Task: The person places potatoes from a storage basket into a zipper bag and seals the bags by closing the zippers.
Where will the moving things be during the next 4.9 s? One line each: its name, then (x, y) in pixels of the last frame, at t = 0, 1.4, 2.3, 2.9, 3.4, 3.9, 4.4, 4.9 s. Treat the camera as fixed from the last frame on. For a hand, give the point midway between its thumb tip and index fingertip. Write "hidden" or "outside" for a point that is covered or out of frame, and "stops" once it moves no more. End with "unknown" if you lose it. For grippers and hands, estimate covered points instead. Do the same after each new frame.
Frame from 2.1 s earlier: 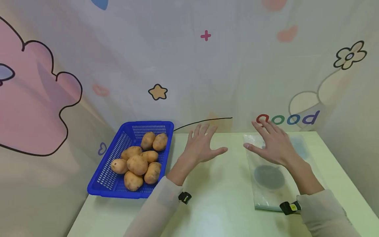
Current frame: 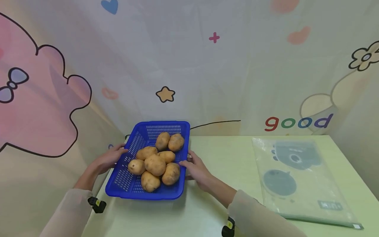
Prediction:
blue plastic basket: (150, 161) (217, 161) stops
translucent zipper bag: (298, 176) (298, 176) (298, 176) (298, 176) (298, 174) (293, 168) (288, 161) (272, 159)
large oval potato: (155, 165) (218, 165) stops
elongated potato: (166, 157) (225, 157) stops
round brownish potato: (171, 174) (235, 175) stops
medium oval potato: (163, 141) (216, 141) stops
medium speckled potato: (176, 142) (231, 142) stops
plump yellow potato: (150, 182) (213, 183) stops
small round potato: (137, 167) (198, 167) stops
left hand: (135, 146) (189, 146) stops
right hand: (184, 153) (246, 153) (267, 180) (304, 212) (304, 210) unknown

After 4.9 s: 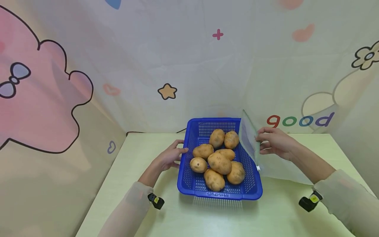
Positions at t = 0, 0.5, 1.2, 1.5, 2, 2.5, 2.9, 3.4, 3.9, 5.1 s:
translucent zipper bag: (274, 157) (271, 157) (271, 158) (275, 154) (279, 153) (281, 154) (281, 155) (278, 155) (279, 158) (283, 161)
large oval potato: (220, 163) (220, 163) (220, 163) (220, 163) (220, 163) (220, 163) (220, 163) (220, 163) (221, 164) (254, 139)
left hand: (190, 143) (191, 136) (241, 135) (239, 135) (233, 136) (236, 137) (236, 139) (229, 142) (225, 159) (253, 136)
right hand: (252, 137) (249, 136) (251, 136) (264, 134) (295, 126) (285, 136) (282, 135) (275, 135) (274, 137) (272, 137)

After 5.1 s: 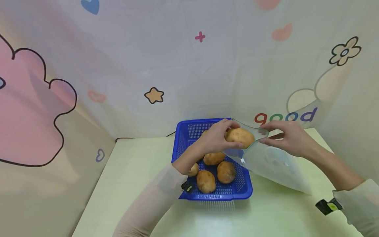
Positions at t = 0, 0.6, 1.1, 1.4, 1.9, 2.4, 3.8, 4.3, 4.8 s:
large oval potato: (240, 138) (248, 136) (253, 144) (253, 144) (253, 144) (253, 144) hidden hidden hidden
elongated potato: (214, 158) (214, 158) (214, 158) (214, 158) (214, 158) (217, 155) (246, 146) (248, 148) (248, 148)
left hand: (240, 135) (245, 132) (225, 135) (214, 143) (214, 149) (215, 152) (238, 135) (224, 157) (227, 168)

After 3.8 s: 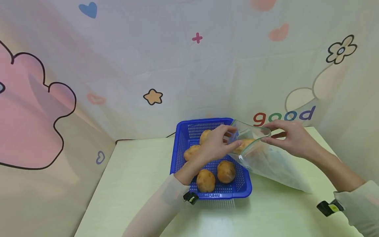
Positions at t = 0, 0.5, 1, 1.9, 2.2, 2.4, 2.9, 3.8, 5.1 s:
translucent zipper bag: (267, 156) (265, 155) (265, 156) (266, 157) (266, 156) (266, 156) (266, 157) (266, 156) (264, 148)
round brownish potato: (226, 172) (226, 172) (226, 173) (216, 140) (234, 134) (238, 135) (241, 145) (241, 145) hidden
left hand: (237, 135) (223, 157) (226, 168) (215, 139) (232, 134) (237, 133) (226, 135) (229, 144) (212, 128)

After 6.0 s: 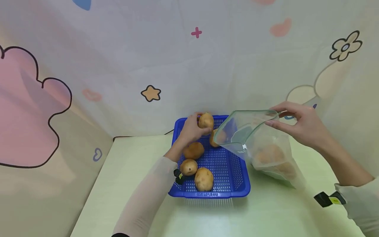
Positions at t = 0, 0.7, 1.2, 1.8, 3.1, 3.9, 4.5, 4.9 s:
medium oval potato: (206, 122) (233, 123) (258, 145) (258, 145) (258, 145) hidden hidden hidden
medium speckled potato: (217, 138) (217, 138) (217, 138) (217, 138) (216, 112) (249, 136) hidden hidden
left hand: (208, 120) (233, 123) (232, 122) (213, 127) (217, 112) (238, 126) (211, 156) (211, 172)

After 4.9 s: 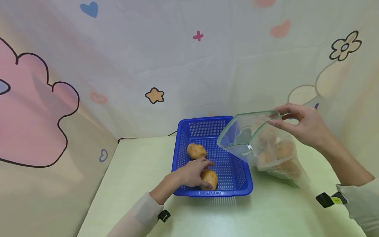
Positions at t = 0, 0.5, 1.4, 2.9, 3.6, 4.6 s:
plump yellow potato: (209, 180) (211, 179) (230, 128) (261, 144) stops
small round potato: (193, 167) (193, 167) (193, 167) (196, 171) (199, 163) (238, 140)
left hand: (214, 172) (215, 173) (229, 127) (204, 158) (203, 156) (240, 125)

